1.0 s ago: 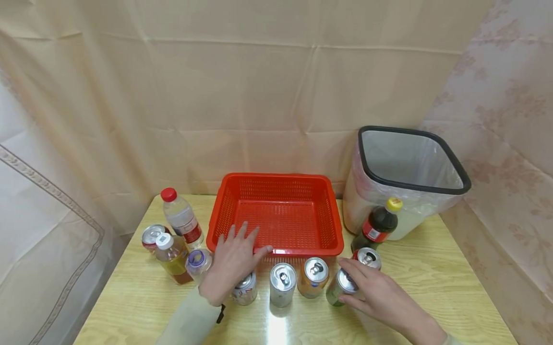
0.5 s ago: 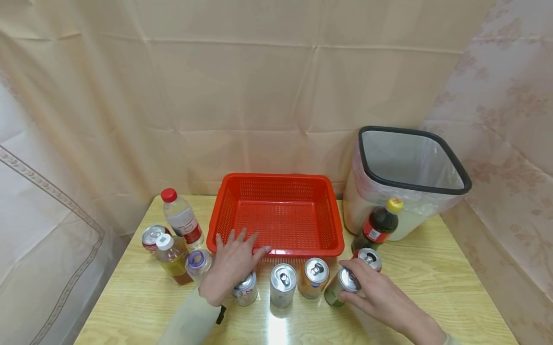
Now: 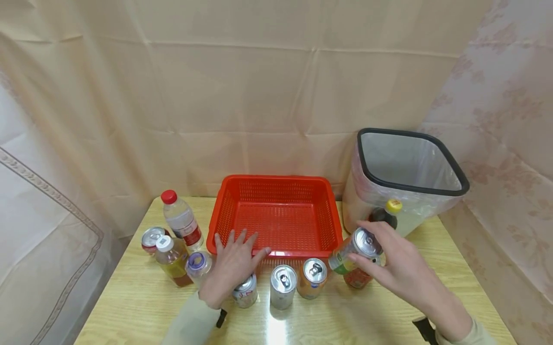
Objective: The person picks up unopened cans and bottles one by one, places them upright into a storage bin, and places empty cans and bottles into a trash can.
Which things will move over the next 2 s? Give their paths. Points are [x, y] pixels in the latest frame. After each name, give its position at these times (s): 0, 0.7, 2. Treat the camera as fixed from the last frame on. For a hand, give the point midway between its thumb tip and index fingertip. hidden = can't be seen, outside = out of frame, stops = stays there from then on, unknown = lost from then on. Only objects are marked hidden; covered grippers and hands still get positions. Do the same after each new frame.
slim green and orange can: [354, 251] [319, 190] [301, 201]
right hand: [353, 242] [317, 183] [299, 192]

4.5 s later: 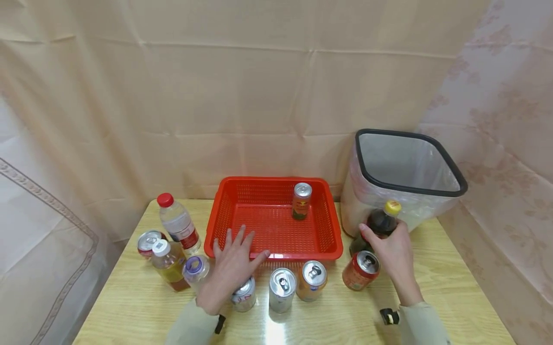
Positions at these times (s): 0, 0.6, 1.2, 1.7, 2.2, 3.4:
cola bottle with yellow cap: [376, 228] [376, 230] [378, 227] [366, 214] [329, 204] [307, 211]
right hand: [379, 223] [377, 226] [375, 221] [361, 210] [326, 197] [305, 203]

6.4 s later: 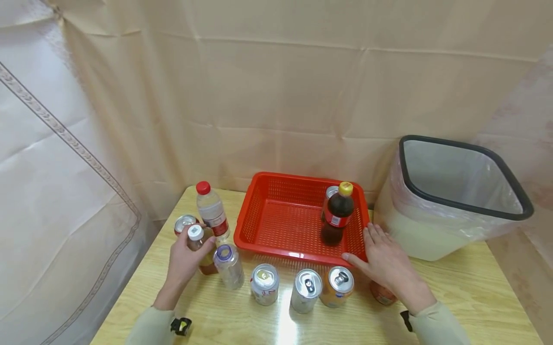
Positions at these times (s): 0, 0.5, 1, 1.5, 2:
amber tea bottle with white cap: [203, 249] [196, 245] [187, 231] [237, 194] [283, 175]
left hand: [211, 232] [202, 224] [187, 210] [241, 175] [294, 153]

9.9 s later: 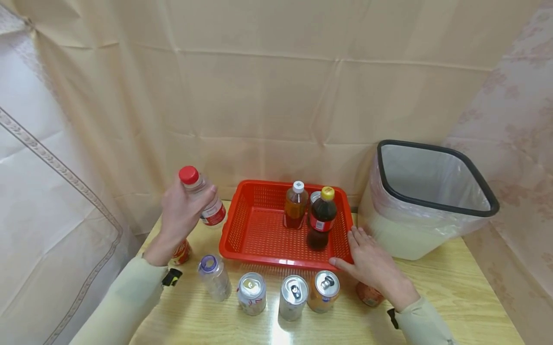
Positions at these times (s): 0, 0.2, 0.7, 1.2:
water bottle with red cap and label: [205, 197] [219, 193] [244, 188] [234, 191]
left hand: [209, 183] [222, 178] [252, 173] [241, 174]

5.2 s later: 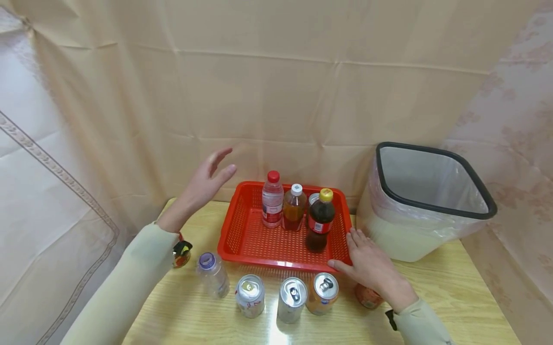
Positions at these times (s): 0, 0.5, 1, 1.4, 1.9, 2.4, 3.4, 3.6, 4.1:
empty clear bottle with purple neck: [213, 275] [213, 275] [213, 275] [213, 275] [214, 276] [213, 276] [211, 248] [222, 240] [293, 206]
left hand: [235, 158] [218, 189] [210, 225] [216, 241] [223, 252] [224, 260] [222, 235] [233, 226] [302, 194]
right hand: [339, 248] [340, 248] [340, 246] [369, 237] [495, 204] [483, 203] stops

